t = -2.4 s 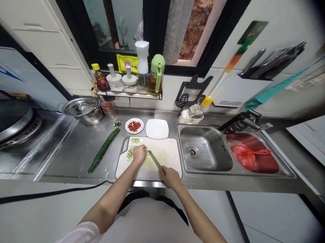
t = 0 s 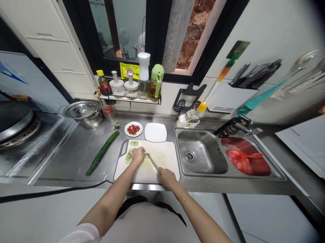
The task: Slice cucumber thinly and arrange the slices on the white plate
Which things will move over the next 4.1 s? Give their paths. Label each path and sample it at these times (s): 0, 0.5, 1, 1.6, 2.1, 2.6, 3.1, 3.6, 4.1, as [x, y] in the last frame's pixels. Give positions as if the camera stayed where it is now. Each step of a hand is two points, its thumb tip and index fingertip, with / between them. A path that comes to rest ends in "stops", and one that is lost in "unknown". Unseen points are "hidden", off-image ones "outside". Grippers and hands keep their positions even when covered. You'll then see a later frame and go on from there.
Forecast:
kitchen knife with black handle: [156, 166] [157, 168] [172, 162] [168, 164] stops
thin cucumber slice: [147, 155] [148, 155] [148, 156] [149, 156] [141, 162] hidden hidden hidden hidden
left hand: [144, 152]/[145, 152] [144, 153]/[145, 152] [146, 153]/[146, 153] [150, 155]/[148, 153] [141, 161]/[139, 160] unknown
right hand: [160, 172]/[160, 173] [161, 173]/[160, 173] [173, 164]/[173, 166] [169, 167]/[169, 169] stops

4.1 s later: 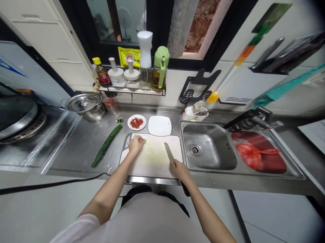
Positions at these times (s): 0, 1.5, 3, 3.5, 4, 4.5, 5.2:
kitchen knife with black handle: [171, 158] [157, 161] [157, 162] [157, 162] [158, 163] [157, 161] [157, 160]
thin cucumber slice: [144, 141] [148, 149] stops
left hand: [143, 141]/[143, 140] [145, 146]/[146, 145] stops
right hand: [173, 162]/[172, 163] [161, 165]/[161, 167] [163, 169]/[161, 169] [161, 168]/[160, 167] [163, 170]/[162, 170] [162, 167]/[161, 168] [162, 166]/[161, 166]

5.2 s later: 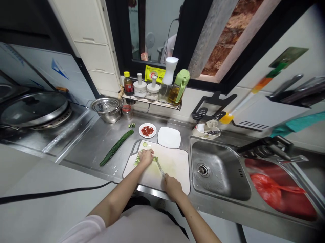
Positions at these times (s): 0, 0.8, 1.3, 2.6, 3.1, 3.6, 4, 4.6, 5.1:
kitchen knife with black handle: [162, 172] [174, 175] [175, 171] [175, 170] [175, 169] [175, 171] [175, 170] [175, 171] [167, 173]
thin cucumber slice: [155, 159] [155, 159] [156, 160] [135, 166] stops
thin cucumber slice: [145, 144] [145, 144] [145, 144] [145, 144] [145, 144] [145, 144] [147, 145] [158, 160] [156, 159]
left hand: [152, 155]/[154, 154] [155, 158]/[154, 155] [154, 159]/[155, 158] [133, 165]/[133, 164] [138, 154]/[138, 153] [143, 145]/[143, 143] [145, 145]/[146, 145] [155, 158]/[155, 157] [153, 155]/[154, 155]
right hand: [167, 179]/[165, 179] [176, 180]/[176, 180] [176, 174]/[176, 176] [176, 174]/[176, 177] [176, 174]/[176, 177] [176, 175]/[176, 177] [176, 175]/[176, 177] [176, 175]/[176, 177] [170, 178]/[170, 181]

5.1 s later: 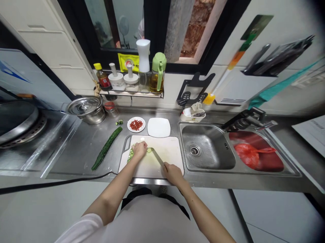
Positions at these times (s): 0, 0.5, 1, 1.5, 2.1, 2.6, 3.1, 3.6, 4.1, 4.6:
left hand: [146, 147]/[147, 147] [146, 147]/[147, 147] [147, 147]/[147, 147] [146, 147]/[147, 147] [147, 147]/[147, 147] [146, 147]/[147, 147] [146, 147]/[147, 145] [148, 148]/[139, 131] [148, 151]/[148, 147] [146, 151]/[148, 149]
right hand: [164, 165]/[165, 168] [162, 165]/[162, 167] [163, 165]/[162, 165] [164, 166]/[162, 165] [164, 167]/[162, 166] [165, 168]/[163, 168] [165, 168]/[164, 168] [166, 170]/[165, 170] [169, 173]/[168, 174] [168, 171]/[168, 173]

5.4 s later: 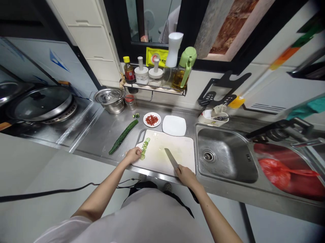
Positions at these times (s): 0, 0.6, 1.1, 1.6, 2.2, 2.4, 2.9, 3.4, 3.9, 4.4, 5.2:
kitchen knife with black handle: [174, 163] [178, 160] [179, 158] [157, 149] [192, 159] [200, 162] [200, 161] [193, 157] [192, 154] stops
square white plate: [174, 126] [174, 126] [174, 126] [174, 126] [174, 126] [174, 126] [174, 126] [176, 126] [175, 126] [169, 139] [170, 145]
left hand: [140, 156]/[141, 153] [139, 152]/[140, 150] [145, 150]/[144, 149] [143, 149]/[143, 148] [158, 140]/[157, 138] [163, 135]/[161, 132] [164, 129]/[161, 126] [165, 128]/[164, 128] [163, 129]/[163, 130] [156, 141]/[154, 144] [156, 147]/[154, 150]
right hand: [177, 168]/[177, 171] [181, 163]/[182, 166] [180, 158]/[179, 160] [160, 150]/[160, 150] [194, 161]/[193, 161] [203, 163]/[202, 163] [202, 163]/[201, 164] [196, 157]/[193, 159] [194, 155]/[197, 152] [192, 153]/[196, 153] [192, 153]/[195, 155]

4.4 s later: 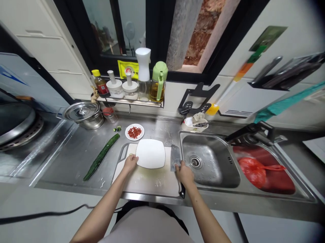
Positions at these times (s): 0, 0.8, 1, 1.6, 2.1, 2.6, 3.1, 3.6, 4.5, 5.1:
square white plate: [151, 154] [152, 160] [152, 160] [151, 162] [149, 164] [147, 167] stops
thin cucumber slice: [122, 177] [122, 177] [122, 177] [122, 177] [122, 177] [122, 177] [123, 177] [136, 166] [145, 155] [148, 157]
left hand: [138, 156]/[137, 160] [139, 163]/[137, 166] [139, 163]/[136, 166] [140, 164]/[139, 166] [140, 164]/[138, 160] [119, 172]/[118, 170] [121, 177]/[120, 177] [135, 166]/[133, 165] [142, 155]/[143, 154] [145, 156]/[146, 155]
right hand: [177, 164]/[181, 163] [176, 165]/[180, 165] [176, 164]/[179, 162] [166, 167]/[168, 163] [166, 167]/[168, 160] [167, 165]/[173, 160] [167, 168]/[172, 161] [154, 165]/[153, 164] [146, 155]/[145, 157] [147, 155]/[148, 158]

